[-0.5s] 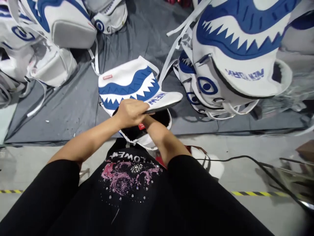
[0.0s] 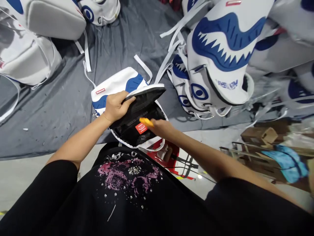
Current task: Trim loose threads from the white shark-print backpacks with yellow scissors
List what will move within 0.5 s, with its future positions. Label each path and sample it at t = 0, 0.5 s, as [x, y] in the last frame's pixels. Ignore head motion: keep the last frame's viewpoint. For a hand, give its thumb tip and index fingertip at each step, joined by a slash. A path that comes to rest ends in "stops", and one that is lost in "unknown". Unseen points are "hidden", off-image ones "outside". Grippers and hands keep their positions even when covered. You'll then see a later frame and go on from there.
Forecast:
yellow trimming tool: [146, 122] [153, 139]
left hand: [165, 100]/[158, 104] [153, 88]/[147, 97]
right hand: [173, 128]/[175, 126] [184, 142]/[188, 142]

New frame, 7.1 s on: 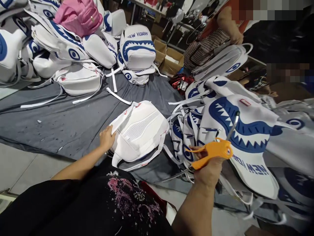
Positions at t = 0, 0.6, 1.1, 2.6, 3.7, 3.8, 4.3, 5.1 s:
white shark-print backpack: [140, 131] [142, 133] hidden [142, 125] [144, 123] [145, 121] [151, 117] [153, 115]
yellow trimming tool: [216, 151] [160, 128] [147, 130] [176, 139] [165, 158] [155, 162] [135, 150] [146, 156]
left hand: [142, 133]/[141, 126] [146, 128]/[152, 136] unknown
right hand: [240, 151]/[227, 144] [185, 127]/[185, 133] [174, 125]/[175, 130] [203, 142]/[205, 146] [191, 167]/[191, 170] [182, 173]/[183, 176] [157, 166]/[159, 167] [169, 174]/[170, 177]

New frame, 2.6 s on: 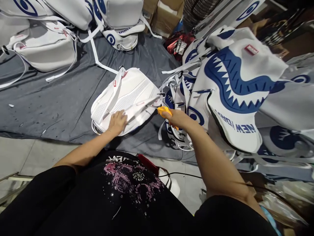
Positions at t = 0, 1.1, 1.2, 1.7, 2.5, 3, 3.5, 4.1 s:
white shark-print backpack: [126, 102] [127, 98] [128, 96] [134, 91] [136, 88] [136, 87] stops
yellow trimming tool: [164, 111] [154, 132] [145, 137] [123, 128] [136, 133] [134, 143] [116, 135] [120, 135]
left hand: [153, 121]/[153, 114] [145, 115]/[143, 108] [133, 108]/[132, 105] [138, 102]/[139, 107] [135, 98]/[143, 105] [135, 98]/[144, 105] [138, 98]/[142, 105] [138, 103]/[139, 106]
right hand: [191, 110]/[194, 115] [179, 137]/[181, 140] [171, 143]/[172, 146] [146, 141]/[150, 142] [159, 146]/[161, 149] [153, 160]/[155, 162] [137, 152]/[140, 153] [141, 153]/[144, 156]

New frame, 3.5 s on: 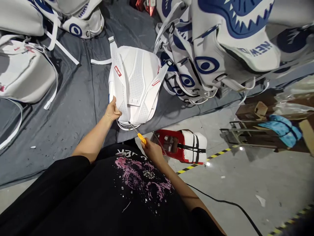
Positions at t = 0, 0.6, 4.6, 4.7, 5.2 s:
white shark-print backpack: [135, 85] [134, 85] [127, 95] [129, 94] [159, 70]
yellow trimming tool: [142, 138] [144, 136] [152, 128] [146, 117] [152, 110]
left hand: [142, 95]/[150, 99] [146, 99]/[147, 102] [149, 97]/[145, 109] [155, 98]/[149, 110] [182, 117]/[170, 121]
right hand: [169, 142]/[172, 141] [173, 141]/[176, 142] [183, 137]/[184, 134] [173, 126]/[174, 124] [173, 118]/[174, 114]

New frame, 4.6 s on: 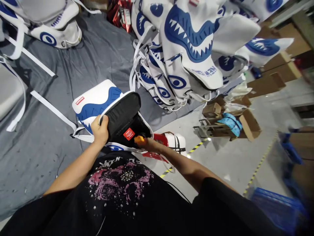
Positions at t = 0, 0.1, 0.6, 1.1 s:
white shark-print backpack: [110, 115] [113, 114] [143, 98] hidden
yellow trimming tool: [140, 140] [133, 129] [138, 122] hidden
left hand: [134, 115]/[131, 126] [141, 116]/[135, 127] [169, 140]/[158, 142] unknown
right hand: [170, 145]/[172, 143] [160, 136]/[162, 134] [160, 128]/[161, 123] unknown

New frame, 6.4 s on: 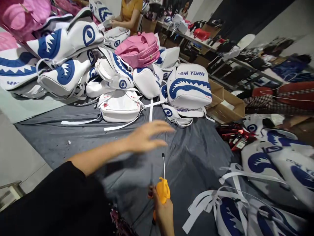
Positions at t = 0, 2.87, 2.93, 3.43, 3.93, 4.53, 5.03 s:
white shark-print backpack: [120, 106] [135, 185] [137, 187] [137, 187] [139, 187] [142, 185] [147, 184]
yellow trimming tool: [163, 190] [155, 234] [164, 228] [157, 182] [143, 195] [152, 193] [166, 213]
left hand: [187, 144]/[189, 132] [140, 188]/[139, 176] [145, 186]/[145, 176] [143, 171]/[146, 173] [145, 170]/[148, 176] [146, 167]/[152, 178] [161, 222]/[166, 201]
right hand: [180, 185]/[179, 188] outside outside [187, 191]/[189, 199] [177, 196]/[180, 205] [175, 211]/[183, 217] outside

